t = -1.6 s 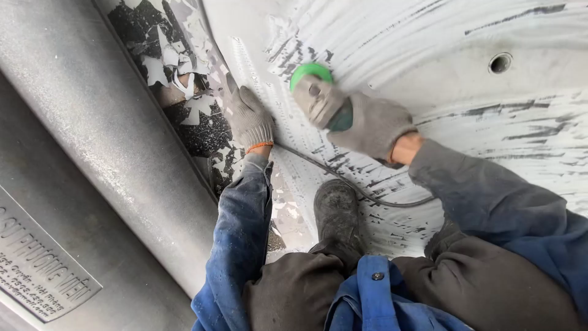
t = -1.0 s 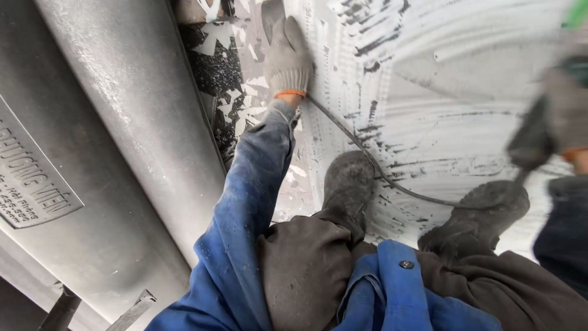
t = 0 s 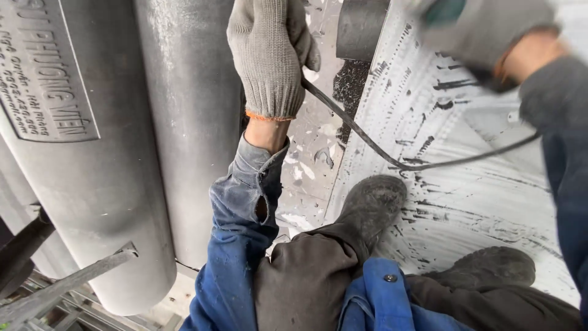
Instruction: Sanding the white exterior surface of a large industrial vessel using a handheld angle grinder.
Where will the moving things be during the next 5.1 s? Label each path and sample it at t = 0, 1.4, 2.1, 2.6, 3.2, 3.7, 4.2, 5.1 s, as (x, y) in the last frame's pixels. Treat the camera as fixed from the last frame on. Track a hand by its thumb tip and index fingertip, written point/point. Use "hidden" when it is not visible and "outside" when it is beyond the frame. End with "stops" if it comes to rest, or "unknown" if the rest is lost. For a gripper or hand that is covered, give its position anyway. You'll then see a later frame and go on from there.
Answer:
angle grinder with green disc: (450, 17) outside outside (509, 177) outside (574, 221) (552, 206) (538, 195)
black power cord: (372, 144) (401, 115) outside stops
left hand: outside/(286, 18) (229, 1)/(250, 11) (469, 72)/(471, 51) (476, 248)/(469, 237) (537, 187)/(496, 186) (571, 286)/(497, 249) (555, 225)/(526, 202) (550, 210)/(513, 210)
right hand: (415, 39)/(431, 28) outside outside (483, 191)/(512, 191) (575, 231)/(554, 232) (551, 229)/(558, 218) (550, 222)/(551, 216) (549, 217)/(551, 211)

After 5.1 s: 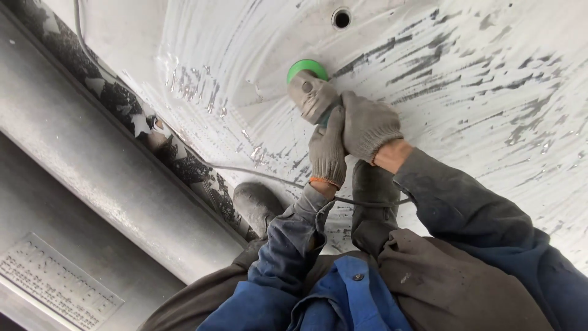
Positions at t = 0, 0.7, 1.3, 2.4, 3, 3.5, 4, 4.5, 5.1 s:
angle grinder with green disc: (323, 109) (314, 106) (430, 60) (271, 136) (280, 123) (363, 63) (294, 94) (250, 134) (259, 116)
left hand: (334, 110)/(343, 125) (320, 110)/(325, 115) (449, 69)/(436, 79) (283, 137)/(293, 135) (294, 131)/(300, 125) (387, 86)/(377, 78) (309, 99)/(309, 101) (268, 130)/(280, 136) (276, 116)/(285, 119)
right hand: (342, 113)/(350, 104) (330, 107)/(347, 104) (412, 113)/(441, 88) (304, 168)/(306, 142) (301, 167)/(305, 143) (343, 124)/(350, 118) (310, 142)/(315, 136) (282, 160)/(290, 151) (290, 155)/(294, 152)

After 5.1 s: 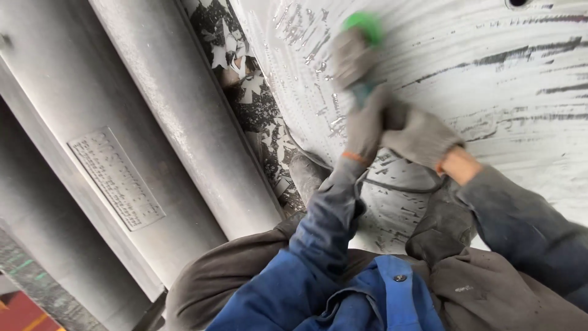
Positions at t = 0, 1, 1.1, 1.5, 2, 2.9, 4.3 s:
angle grinder with green disc: (361, 85) (391, 60) (463, 37) (334, 93) (486, 40) (359, 94) (389, 114)
left hand: (381, 90)/(384, 97) (413, 68)/(409, 77) (494, 47)/(468, 52) (349, 93)/(357, 94) (505, 58)/(478, 67) (374, 96)/(379, 98) (406, 119)/(407, 126)
right hand: (382, 137)/(384, 135) (400, 120)/(411, 122) (429, 102)/(443, 104) (378, 131)/(385, 119) (460, 100)/(473, 107) (386, 141)/(404, 121) (420, 167)/(432, 161)

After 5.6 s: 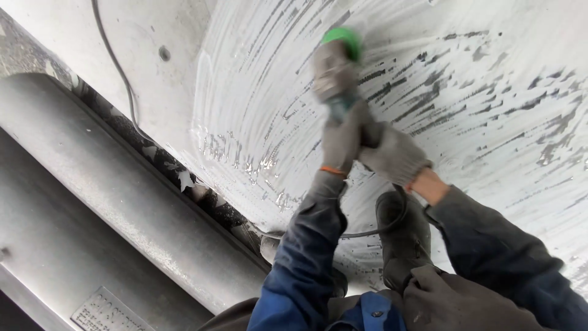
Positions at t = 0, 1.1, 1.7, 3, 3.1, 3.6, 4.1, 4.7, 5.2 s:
angle grinder with green disc: (343, 97) (299, 95) (410, 45) (394, 60) (358, 63) (407, 79) (462, 80) (427, 92) (401, 81)
left hand: (359, 104)/(356, 108) (313, 96)/(314, 109) (430, 55)/(416, 60) (419, 62)/(409, 83) (387, 71)/(384, 81) (430, 95)/(418, 102) (468, 98)/(456, 98) (434, 114)/(428, 115) (405, 100)/(409, 97)
right hand: (356, 153)/(371, 147) (321, 142)/(338, 143) (392, 105)/(405, 91) (378, 106)/(392, 107) (360, 118)/(379, 112) (392, 125)/(402, 128) (422, 127)/(424, 128) (399, 140)/(403, 144) (379, 127)/(383, 128)

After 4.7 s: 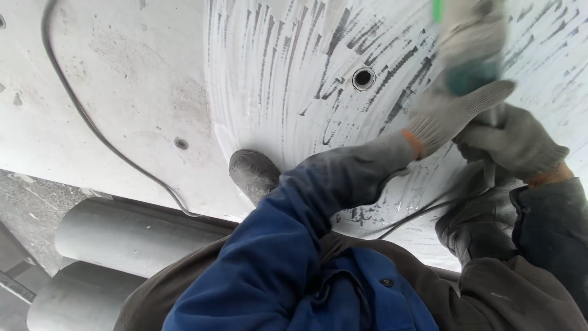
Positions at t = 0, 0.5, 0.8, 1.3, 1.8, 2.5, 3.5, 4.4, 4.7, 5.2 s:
angle grinder with green disc: (472, 66) (437, 71) (434, 83) (421, 41) (344, 52) (235, 40) outside outside outside outside
black power cord: (99, 136) (99, 136) (99, 136) (99, 136) (99, 136) (99, 136) (6, 27) (35, 84) stops
left hand: (501, 95)/(482, 87) (458, 96)/(451, 80) (463, 107)/(451, 99) (449, 68)/(443, 60) (372, 69)/(377, 64) (260, 94)/(256, 60) outside outside (118, 52)/(79, 44) (124, 55)/(87, 46)
right hand: (463, 132)/(465, 130) (437, 132)/(438, 127) (432, 145)/(434, 136) (419, 113)/(420, 113) (365, 116)/(386, 114) (216, 73)/(230, 82) outside outside outside outside

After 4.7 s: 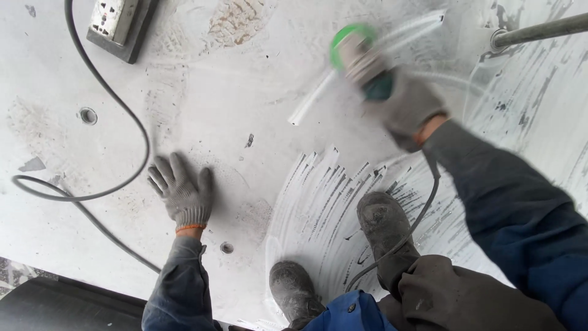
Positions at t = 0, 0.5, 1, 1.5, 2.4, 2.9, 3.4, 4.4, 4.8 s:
angle grinder with green disc: (375, 81) (341, 117) (495, 30) (439, 65) (491, 45) (341, 136) (369, 125) (359, 136) (405, 110)
left hand: (206, 168)/(169, 155) (212, 172)/(174, 157) (220, 170)/(182, 154) (217, 170)/(179, 155) (222, 168)/(184, 153) (215, 168)/(177, 152) (212, 173)/(176, 157) (207, 173)/(171, 156) (212, 171)/(176, 156)
right hand: (367, 103)/(387, 82) (344, 143)/(358, 119) (472, 35)/(523, 19) (419, 89)/(455, 61) (473, 33)/(502, 14) (351, 151)/(361, 126) (367, 144)/(384, 118) (361, 153)/(374, 131) (400, 126)/(425, 102)

